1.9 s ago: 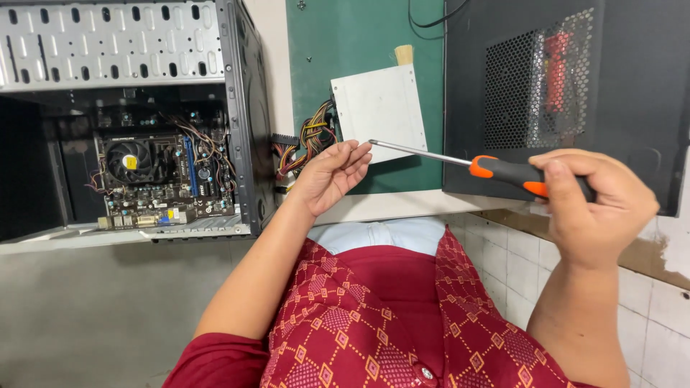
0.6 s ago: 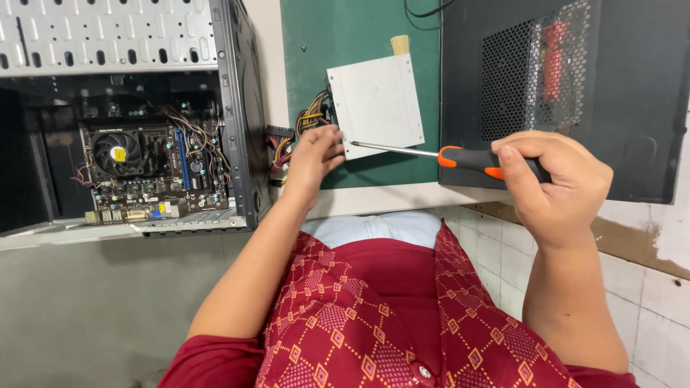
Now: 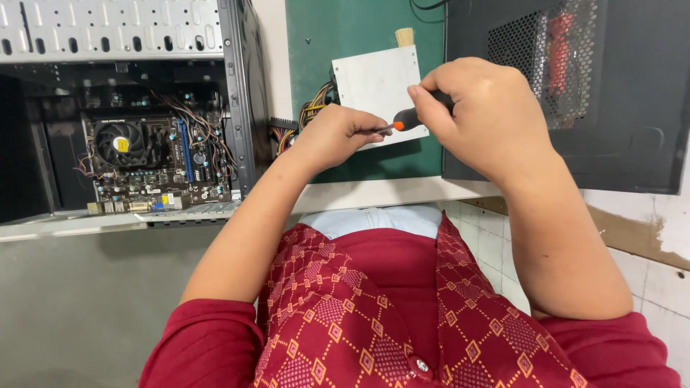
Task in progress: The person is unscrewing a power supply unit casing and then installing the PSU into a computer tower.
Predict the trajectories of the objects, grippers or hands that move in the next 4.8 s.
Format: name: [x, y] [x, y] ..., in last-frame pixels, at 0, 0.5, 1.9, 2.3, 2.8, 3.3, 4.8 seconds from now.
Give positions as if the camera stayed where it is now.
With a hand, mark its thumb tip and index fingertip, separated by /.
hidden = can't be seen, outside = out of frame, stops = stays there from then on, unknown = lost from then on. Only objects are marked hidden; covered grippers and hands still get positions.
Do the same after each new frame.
orange and black screwdriver: [408, 121] [401, 125] [377, 128] [376, 128] [371, 130] [377, 129] [389, 127]
left hand: [380, 138]/[386, 136] [377, 142]/[384, 141] [373, 141]/[349, 150] [370, 141]/[368, 148] [368, 141]/[352, 153] [373, 142]/[361, 153] [372, 142]/[370, 151]
right hand: [419, 91]/[424, 103] [411, 97]/[420, 109] [375, 117]/[411, 109] [393, 127]/[407, 122] [374, 111]/[407, 116] [385, 124]/[413, 122] [394, 144]/[401, 102]

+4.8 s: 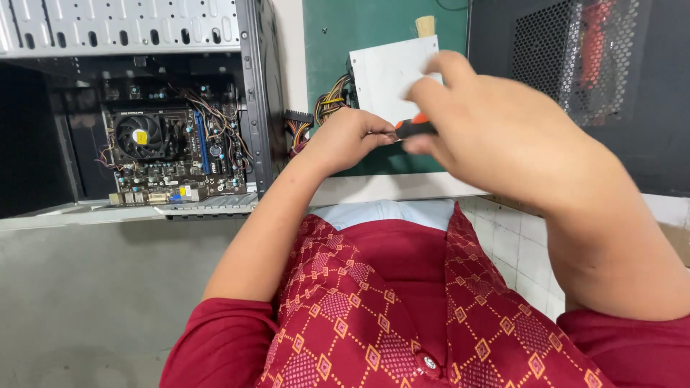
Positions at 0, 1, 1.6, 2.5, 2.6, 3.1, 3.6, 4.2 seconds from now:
orange and black screwdriver: [409, 127] [414, 131] [421, 135] [455, 81] [452, 86] [442, 84] stops
grey power supply unit with cables: [394, 84] [394, 84] [394, 84] [394, 84] [394, 84] [398, 92] [403, 96] [409, 92]
left hand: [389, 139]/[387, 149] [389, 141]/[396, 144] [393, 141]/[398, 143] [350, 146]/[313, 100] [352, 141]/[323, 121] [339, 138]/[322, 129] [367, 104]/[354, 116] [395, 108]/[392, 123]
right hand: [413, 146]/[422, 101] [465, 159]/[410, 119] [427, 137]/[466, 130] [452, 115]/[468, 101] [449, 121]/[463, 106] [406, 159]/[402, 106] [362, 151]/[384, 126] [397, 145]/[422, 134]

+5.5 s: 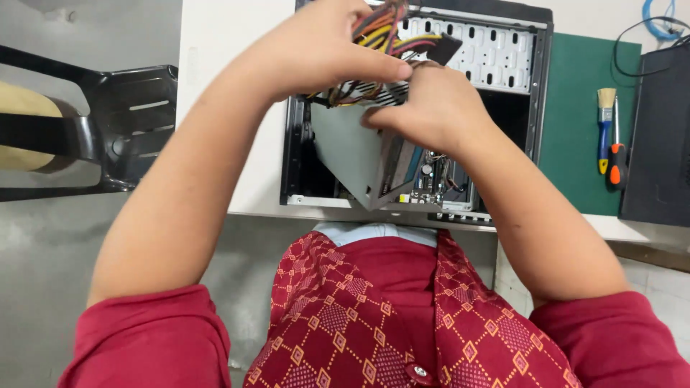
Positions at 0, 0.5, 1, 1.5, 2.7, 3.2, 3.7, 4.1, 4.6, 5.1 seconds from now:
grey power supply unit with cables: [369, 151] [352, 151] [349, 155] [345, 156] [335, 132] [345, 129] [342, 133] [342, 131] [326, 139] [323, 150]
left hand: [403, 73]/[385, 63] [380, 71]/[353, 67] [360, 72]/[339, 70] [370, 73]/[342, 81] [364, 166]/[325, 103] [357, 147]/[332, 77] [354, 143]/[321, 92] [356, 123]/[321, 77] [322, 135]/[288, 122] [315, 144]/[282, 113]
right hand: [368, 118]/[406, 105] [352, 103]/[371, 98] [340, 105]/[354, 99] [348, 106]/[363, 118] [410, 105]/[418, 99] [395, 118]/[405, 84] [388, 112]/[393, 88] [365, 147]/[379, 121] [316, 141]/[340, 115] [329, 158]/[339, 131]

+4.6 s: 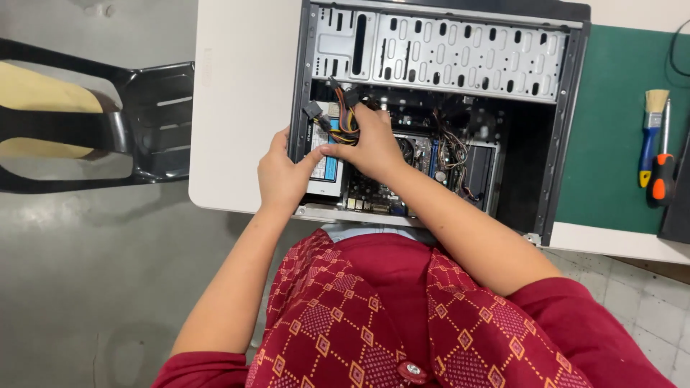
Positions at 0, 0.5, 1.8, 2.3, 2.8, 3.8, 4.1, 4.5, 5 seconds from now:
grey power supply unit with cables: [327, 154] [321, 168] [489, 213] [489, 213] [489, 213] [446, 216] [441, 214] [466, 217] [463, 219]
open computer tower case: [433, 116] [433, 116] [416, 111] [433, 132] [426, 137] [414, 118] stops
left hand: [326, 146]/[294, 131] [314, 160]/[283, 127] [308, 128]/[292, 141] [435, 208]/[397, 212] [432, 177]/[426, 214] [430, 178]/[423, 188] [431, 173]/[422, 178] [476, 161]/[417, 171] [540, 161]/[508, 163]
right hand: [319, 153]/[346, 125] [333, 169]/[345, 141] [540, 188]/[547, 173] [581, 50]/[586, 13] [520, 178]/[531, 168] [494, 217]/[504, 167] [483, 212]/[491, 171] [484, 234]/[483, 202] [527, 212]/[525, 193]

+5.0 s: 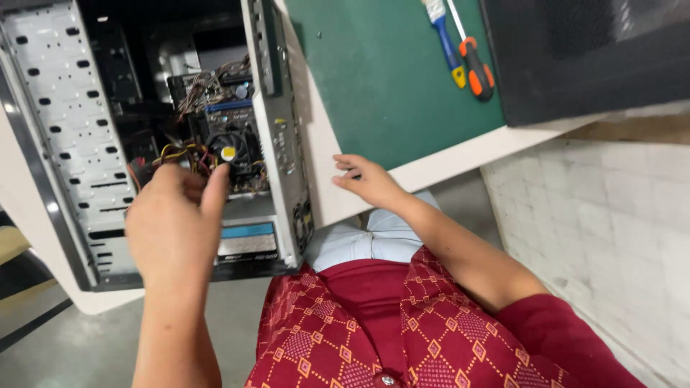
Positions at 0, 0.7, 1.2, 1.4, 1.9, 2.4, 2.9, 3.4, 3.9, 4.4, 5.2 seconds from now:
orange and black screwdriver: [469, 48] [469, 48] [469, 48] [469, 48] [469, 48] [469, 48] [473, 57] [474, 51] [463, 136] [461, 165] [465, 158]
small metal screw: hidden hidden hidden [327, 37] hidden hidden hidden hidden hidden [373, 120] [385, 118]
left hand: [227, 173]/[200, 191] outside outside [319, 28]/[323, 29] [304, 16]/[301, 3] outside outside [386, 101]/[397, 108] [378, 152]/[384, 134] [368, 124]/[381, 111] [369, 122]/[377, 113]
right hand: [334, 180]/[336, 156] [481, 132]/[467, 123] [494, 110]/[480, 104] [486, 95]/[479, 86] [496, 110]/[484, 107] [501, 108]/[490, 103] [503, 100]/[499, 72] [482, 80]/[491, 64] [472, 176]/[462, 158] [474, 192]/[470, 186] [482, 177]/[476, 172]

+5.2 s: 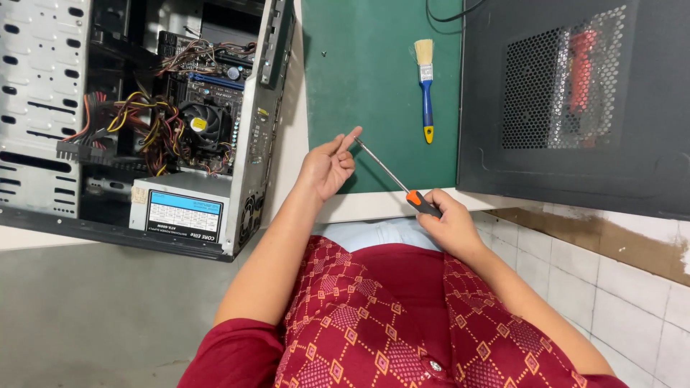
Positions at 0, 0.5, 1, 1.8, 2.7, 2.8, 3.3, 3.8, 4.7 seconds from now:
orange and black screwdriver: [414, 198] [415, 196] [419, 195] [415, 197] [409, 200] [402, 204] [354, 204] [344, 201] [336, 202]
open computer tower case: [135, 108] [135, 108] [135, 108] [135, 108] [135, 108] [135, 108] [135, 108] [149, 147] [146, 150]
small metal screw: [357, 140] [349, 142] [351, 143] [345, 138] [339, 144] [325, 157] [280, 189] [275, 188] [269, 187]
left hand: [341, 139]/[351, 134] [345, 137]/[353, 135] [347, 135]/[356, 133] [339, 132]/[352, 127] [340, 161]/[359, 163] [349, 193]/[354, 198] [188, 193]/[79, 195] [164, 178]/[124, 224] [156, 178]/[125, 224]
right hand: [424, 217]/[420, 211] [425, 215]/[424, 210] [426, 212]/[429, 207] [421, 213]/[423, 207] [411, 218]/[414, 206] [407, 217]/[410, 206] [362, 212]/[360, 203] [351, 208]/[349, 201] [342, 209]/[345, 198]

